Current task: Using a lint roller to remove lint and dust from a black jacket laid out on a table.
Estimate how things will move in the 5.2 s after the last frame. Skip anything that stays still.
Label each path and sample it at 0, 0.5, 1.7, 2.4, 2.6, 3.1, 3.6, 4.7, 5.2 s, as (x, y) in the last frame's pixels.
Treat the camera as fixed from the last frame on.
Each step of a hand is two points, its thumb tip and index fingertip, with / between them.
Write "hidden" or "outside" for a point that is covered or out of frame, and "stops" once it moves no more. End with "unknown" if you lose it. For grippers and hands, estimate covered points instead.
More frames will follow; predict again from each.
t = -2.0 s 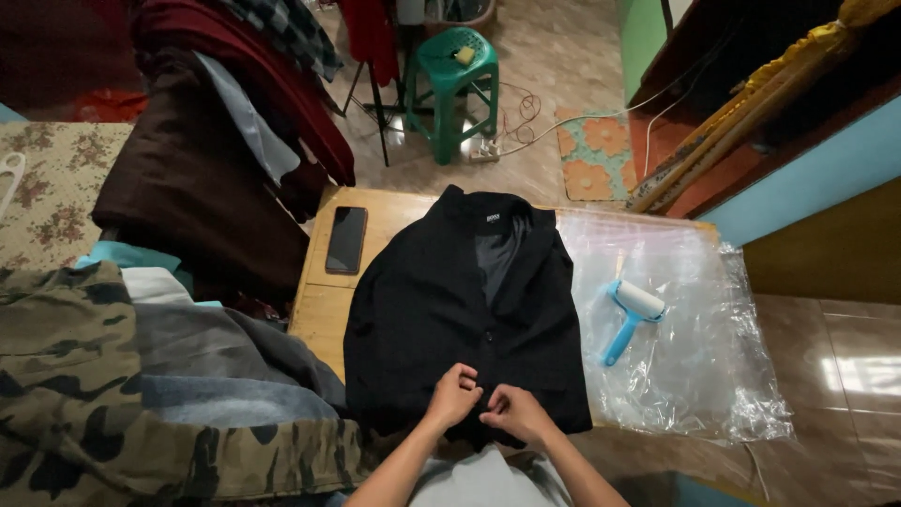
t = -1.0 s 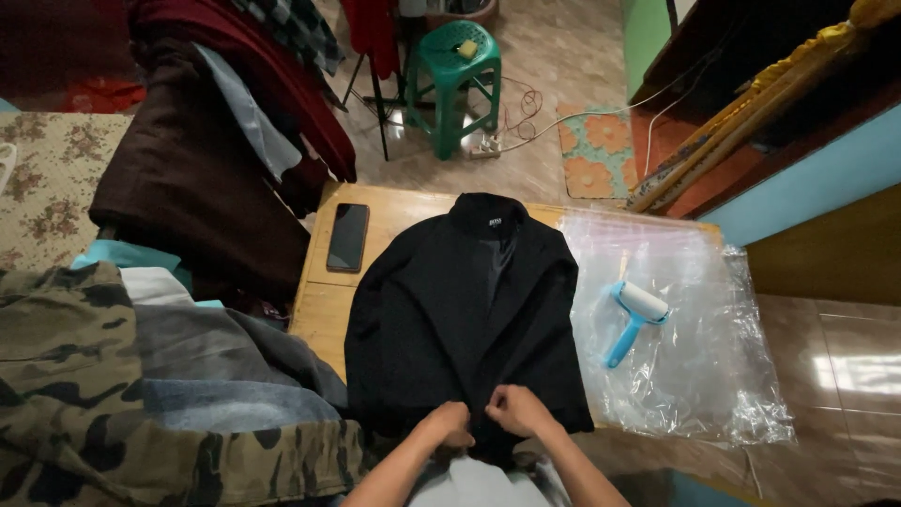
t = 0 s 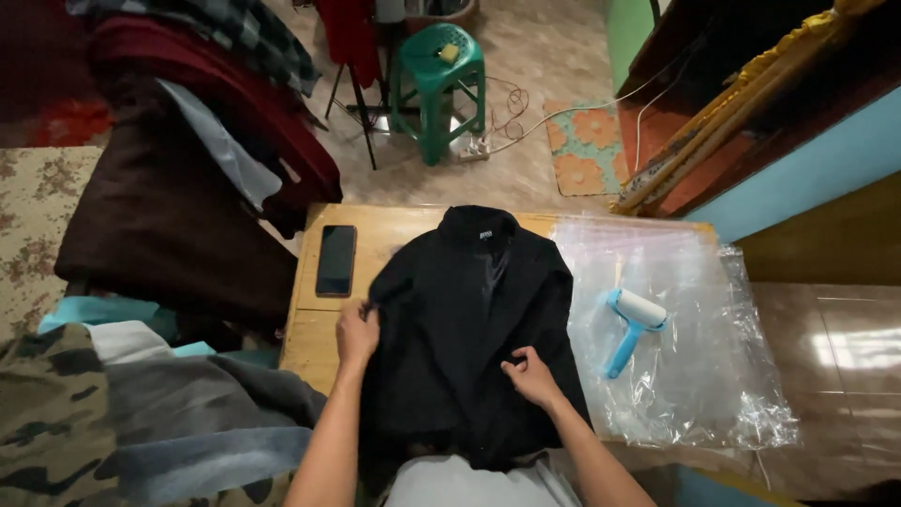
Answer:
black jacket: (469, 338) (457, 336) (467, 332) (465, 323) stops
left hand: (374, 309)/(371, 308) (353, 296)/(335, 272) (379, 226)/(375, 226) (472, 261)/(471, 242) (477, 253)/(472, 234) (475, 238)/(468, 222) (489, 217)/(486, 220) (492, 205)/(482, 208) (486, 206)/(482, 199)
right hand: (504, 365)/(514, 358) (504, 365)/(511, 358) (554, 237)/(558, 237) (505, 237)/(517, 235) (477, 236)/(489, 214) (495, 241)/(495, 225) (492, 248)/(495, 229) (482, 257)/(478, 241) (484, 256)/(478, 241)

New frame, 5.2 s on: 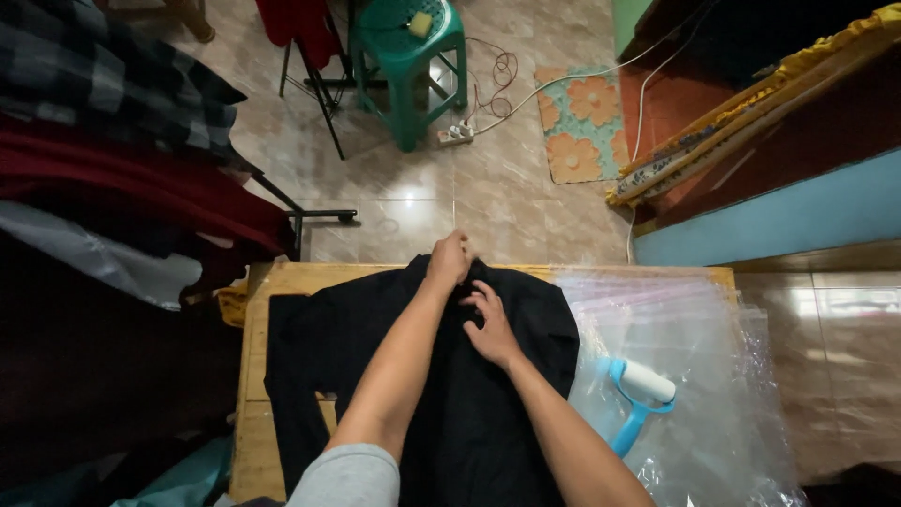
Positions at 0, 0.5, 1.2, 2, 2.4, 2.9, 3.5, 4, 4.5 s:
left hand: (470, 253)/(465, 241) (450, 220)/(453, 212) (441, 224)/(440, 212) (442, 343)/(443, 333) (386, 423)/(375, 400) (345, 470)/(343, 474) (362, 493)/(329, 477) (342, 492)/(327, 472) (357, 468)/(348, 462)
right hand: (469, 325)/(461, 305) (470, 326)/(461, 305) (473, 316)/(472, 269) (468, 335)/(470, 295) (451, 458)/(444, 433) outside/(427, 501) (525, 457)/(527, 437) (574, 483)/(584, 488) (554, 465)/(568, 465)

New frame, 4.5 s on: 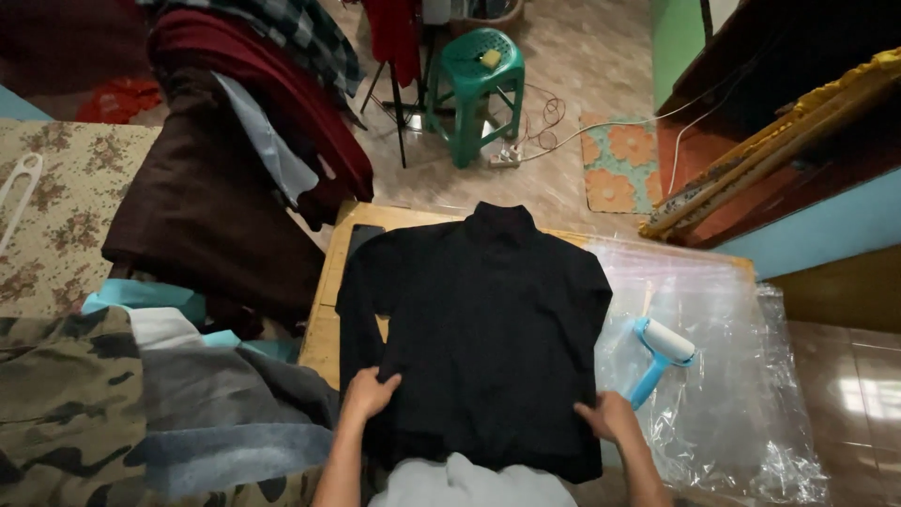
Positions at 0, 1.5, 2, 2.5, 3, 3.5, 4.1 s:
blue and white lint roller: (663, 353) (663, 353) (663, 353) (663, 353) (663, 353) (663, 353) (650, 311)
left hand: (400, 376)/(390, 378) (383, 276)/(364, 288) (434, 267)/(431, 241) (446, 263)/(431, 232) (508, 340)/(513, 306) (571, 350)/(568, 311) (548, 362)/(547, 319)
right hand: (575, 404)/(587, 411) (624, 293)/(641, 291) (534, 294)/(542, 268) (530, 289)/(550, 254) (543, 328)/(554, 301) (618, 365)/(635, 356) (634, 346)/(648, 348)

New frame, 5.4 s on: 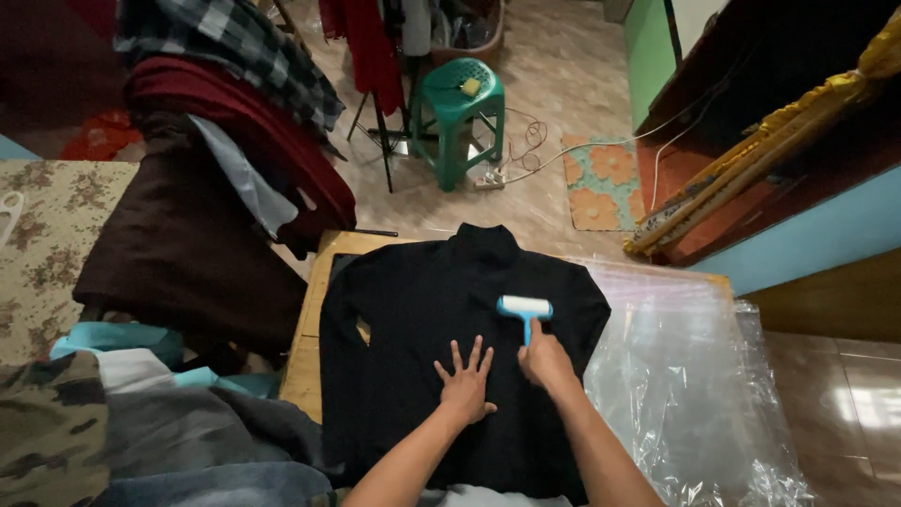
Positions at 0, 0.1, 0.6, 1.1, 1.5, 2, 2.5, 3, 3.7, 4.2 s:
blue and white lint roller: (525, 315) (526, 292) (497, 308) (447, 305) (429, 302) (426, 295) (423, 301) (411, 334) (394, 355) (390, 396)
left hand: (495, 411)/(490, 349) (495, 411)/(490, 349) (475, 419)/(470, 358) (456, 409)/(453, 352) (427, 374)/(410, 336) (402, 344)/(387, 311) (394, 354)/(385, 319) (382, 371)/(369, 340) (371, 382)/(364, 390) (364, 386)/(356, 389)
right hand: (523, 348)/(534, 321) (522, 324)/(534, 296) (497, 341)/(503, 312) (445, 342)/(450, 306) (426, 334)/(430, 306) (428, 327)/(431, 298) (428, 342)/(427, 310) (420, 372)/(416, 336) (409, 397)/(403, 361) (414, 438)/(400, 400)

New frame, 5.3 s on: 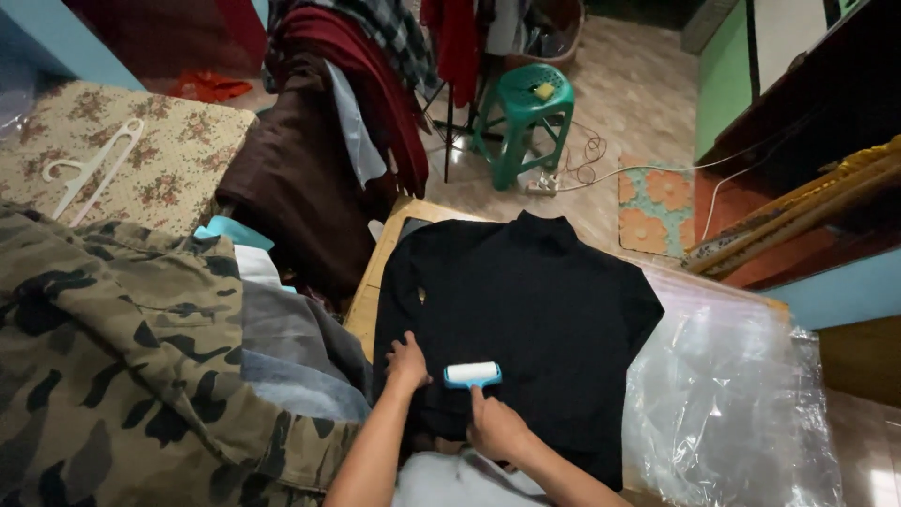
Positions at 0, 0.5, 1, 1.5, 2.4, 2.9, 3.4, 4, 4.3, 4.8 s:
blue and white lint roller: (473, 382) (479, 313) (489, 303) (517, 329) (551, 324) (570, 320) (590, 306) (576, 361) (558, 410) (588, 433)
left hand: (432, 378)/(408, 337) (424, 375)/(415, 336) (452, 396)/(436, 359) (507, 392)/(489, 382) (506, 395)/(489, 376) (504, 397)/(488, 380) (504, 394)/(486, 370) (502, 397)/(485, 373) (501, 398)/(488, 370) (499, 399)/(489, 382)
right hand: (474, 423)/(473, 396) (467, 350)/(481, 319) (481, 340)/(490, 311) (514, 367)/(516, 335) (543, 361)/(552, 330) (564, 359)/(570, 332) (584, 342)/(591, 313) (577, 402)/(584, 368) (586, 447)/(571, 401) (631, 451)/(617, 428)

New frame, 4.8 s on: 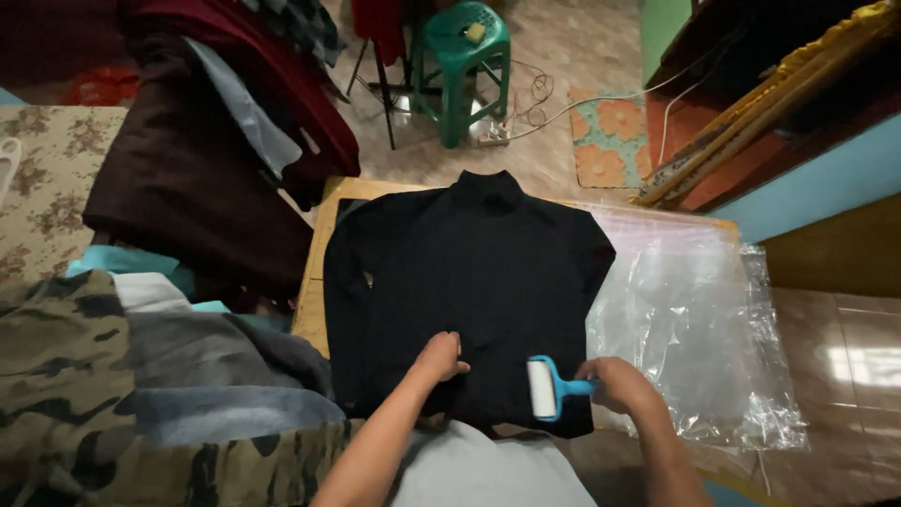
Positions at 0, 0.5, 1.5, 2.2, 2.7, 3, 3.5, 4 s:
blue and white lint roller: (555, 387) (435, 382) (464, 386) (438, 345) (396, 327) (444, 332) (406, 291) (442, 283)
left hand: (466, 369)/(455, 354) (384, 371)/(380, 360) (373, 371)/(380, 366) (379, 377)/(355, 337) (367, 346)/(362, 339) (384, 333)/(372, 325) (387, 331)/(381, 324) (433, 333)/(422, 316)
right hand: (597, 398)/(582, 378) (468, 393)/(457, 377) (506, 395)/(485, 376) (471, 356)/(465, 342) (425, 341)/(419, 320) (484, 343)/(472, 329) (437, 314)/(431, 296) (468, 306)/(473, 302)

